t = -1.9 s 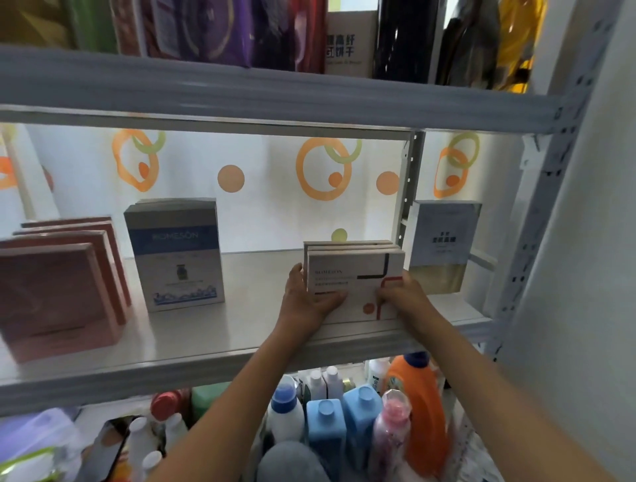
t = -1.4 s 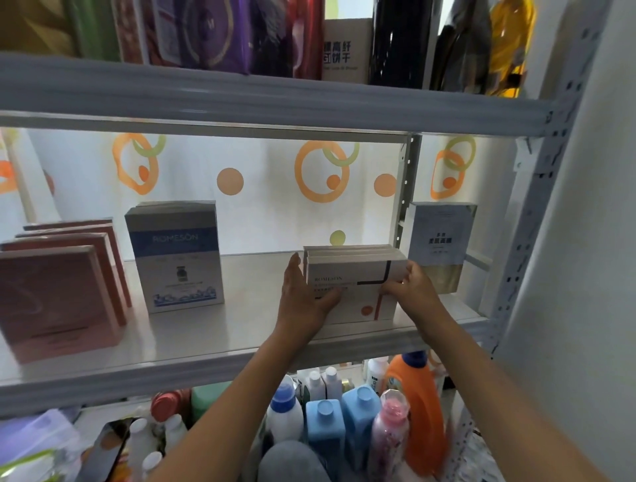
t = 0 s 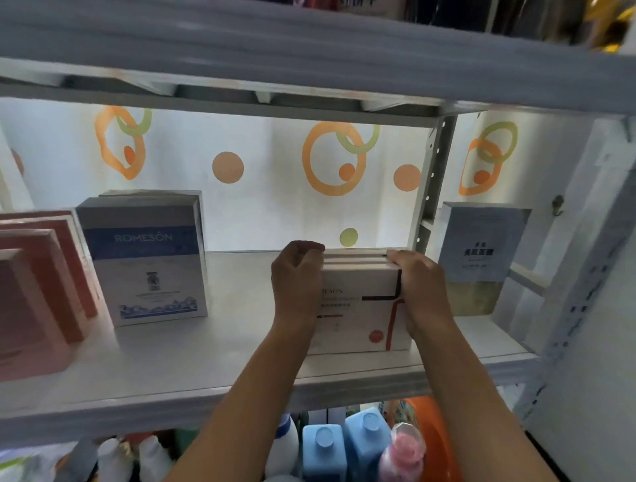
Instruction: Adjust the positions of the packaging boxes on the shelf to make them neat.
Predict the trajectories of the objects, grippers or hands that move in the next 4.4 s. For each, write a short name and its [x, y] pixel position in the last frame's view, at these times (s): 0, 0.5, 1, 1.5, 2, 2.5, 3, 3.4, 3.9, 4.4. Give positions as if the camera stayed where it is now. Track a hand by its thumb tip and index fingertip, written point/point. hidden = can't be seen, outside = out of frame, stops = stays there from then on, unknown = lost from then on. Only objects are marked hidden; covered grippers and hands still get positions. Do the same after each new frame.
blue and white ROMESON boxes: [146, 259] [146, 259] [146, 259] [146, 259] [146, 259] [151, 259] [159, 256] [194, 271] [195, 287] [195, 287]
left hand: [314, 255]/[325, 246] [317, 248]/[331, 238] [336, 245]/[337, 243] [296, 235]/[296, 232] [225, 228]/[227, 216] [131, 237]/[129, 187] [134, 242]/[124, 193] [172, 251]/[161, 203] [172, 270]/[175, 221] [191, 262]/[167, 230]
right hand: [388, 252]/[380, 257] [394, 245]/[389, 249] [393, 236]/[401, 231] [341, 211]/[351, 199] [281, 204]/[284, 195] [159, 247]/[180, 181] [168, 240]/[181, 212] [210, 245]/[212, 224] [211, 265]/[216, 228] [206, 259]/[222, 219]

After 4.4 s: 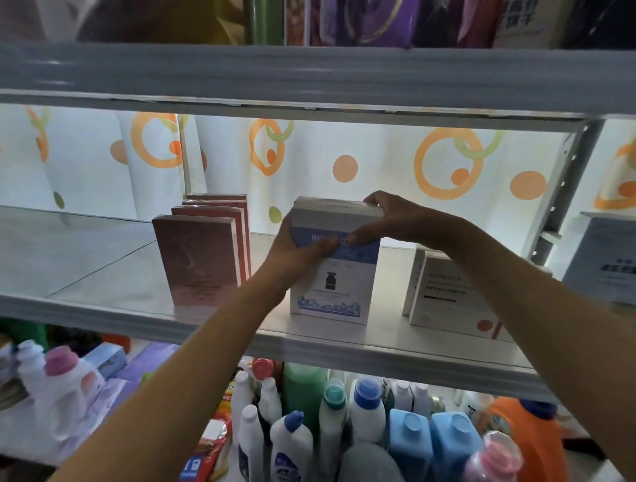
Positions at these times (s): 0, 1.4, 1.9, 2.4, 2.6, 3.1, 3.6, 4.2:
blue and white ROMESON boxes: [334, 261] [354, 273] stops
stack of pink boxes: [203, 257] [203, 257] [203, 257] [201, 257] [213, 257] [208, 258] [214, 258] [222, 262]
left hand: [339, 241]/[320, 215] [337, 233]/[303, 183] [226, 226]/[179, 183] [221, 262]/[156, 221] [227, 272]/[164, 224] [221, 273]/[181, 242] [222, 273]/[173, 231] [229, 266]/[211, 239]
right hand: [348, 240]/[357, 211] [340, 190]/[352, 171] [241, 187]/[249, 182] [205, 180]/[214, 182] [192, 184]/[218, 201] [160, 209]/[195, 241] [173, 208]/[203, 241] [171, 232]/[208, 229]

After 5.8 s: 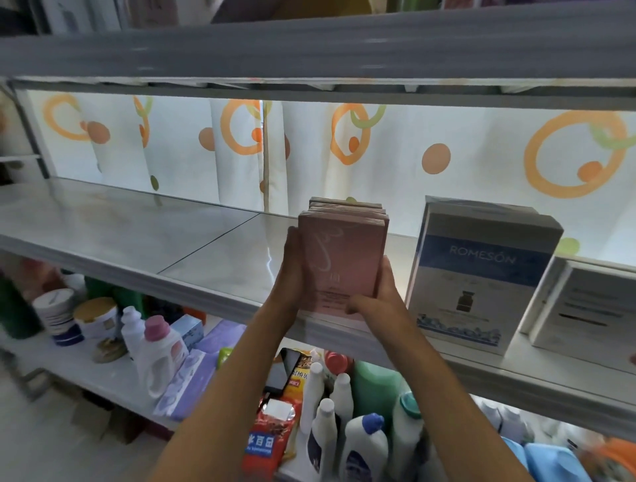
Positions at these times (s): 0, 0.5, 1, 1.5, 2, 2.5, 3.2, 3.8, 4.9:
left hand: [300, 229]/[337, 243] [297, 226]/[331, 241] [309, 225]/[331, 232] [308, 230]/[327, 235] [310, 230]/[330, 237] [307, 234]/[325, 238] [300, 282]/[285, 263] [452, 325]/[424, 281] [435, 282]/[428, 274]
right hand: [346, 307]/[364, 256] [336, 303]/[376, 255] [324, 306]/[359, 260] [326, 293]/[367, 254] [329, 293]/[365, 251] [332, 292]/[361, 260] [342, 325]/[376, 283] [513, 343]/[532, 319] [461, 311]/[471, 288]

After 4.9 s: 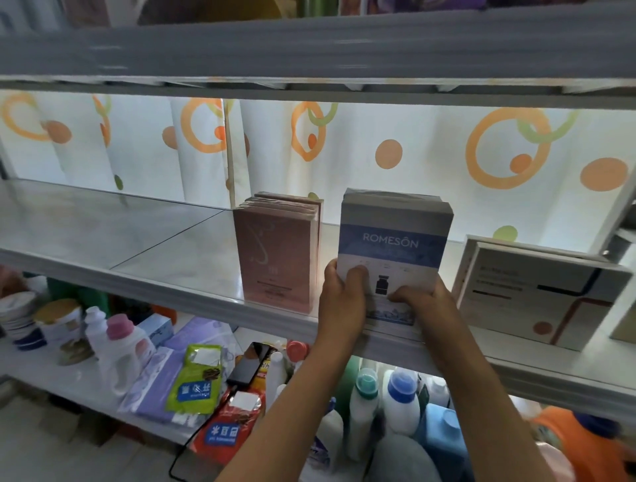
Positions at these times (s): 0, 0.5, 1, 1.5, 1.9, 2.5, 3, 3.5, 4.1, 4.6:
stack of white boxes with red and navy lines: [538, 296] [538, 296] [538, 296] [538, 296] [538, 296] [505, 290] [494, 299] [487, 299] [493, 299] [496, 300]
blue and white ROMESON boxes: [390, 259] [379, 259] [379, 259] [371, 260] stops
left hand: [360, 264]/[357, 258] [351, 264]/[355, 259] [355, 280]/[355, 268] [400, 322]/[395, 286] [532, 314]/[501, 262] [507, 312]/[478, 273] [498, 323]/[448, 272] [492, 325]/[440, 275] [515, 363]/[483, 301] [589, 358]/[575, 304]
right hand: [389, 292]/[401, 271] [380, 289]/[395, 265] [382, 292]/[396, 268] [394, 313]/[421, 278] [569, 338]/[572, 314] [549, 323]/[561, 294] [523, 323]/[551, 294] [519, 324]/[536, 298] [519, 321]/[532, 299] [589, 323]/[605, 304]

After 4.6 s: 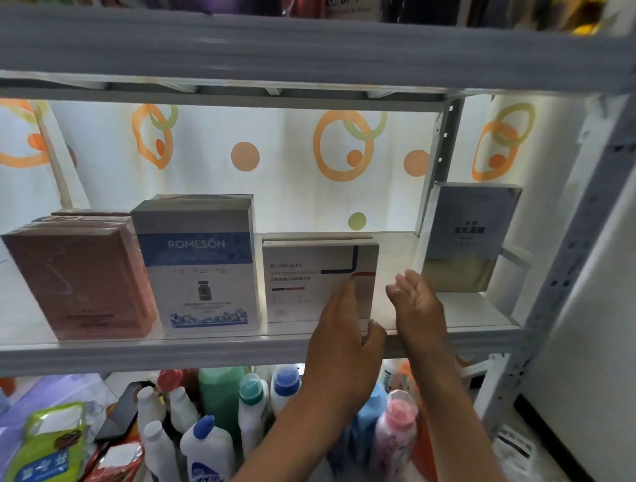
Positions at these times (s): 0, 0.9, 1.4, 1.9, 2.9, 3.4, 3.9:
silver and gold face mask box: [468, 238] [466, 235] [477, 253] [469, 254] [443, 253] stops
left hand: [378, 314]/[366, 271] [466, 266]/[436, 249] [471, 284]/[440, 268] [449, 299]/[419, 262] [429, 322]/[399, 273] [426, 327]/[398, 273] [429, 316]/[405, 260]
right hand: [389, 284]/[403, 265] [472, 262]/[476, 248] [462, 283]/[489, 268] [456, 284]/[479, 269] [431, 285]/[454, 267] stops

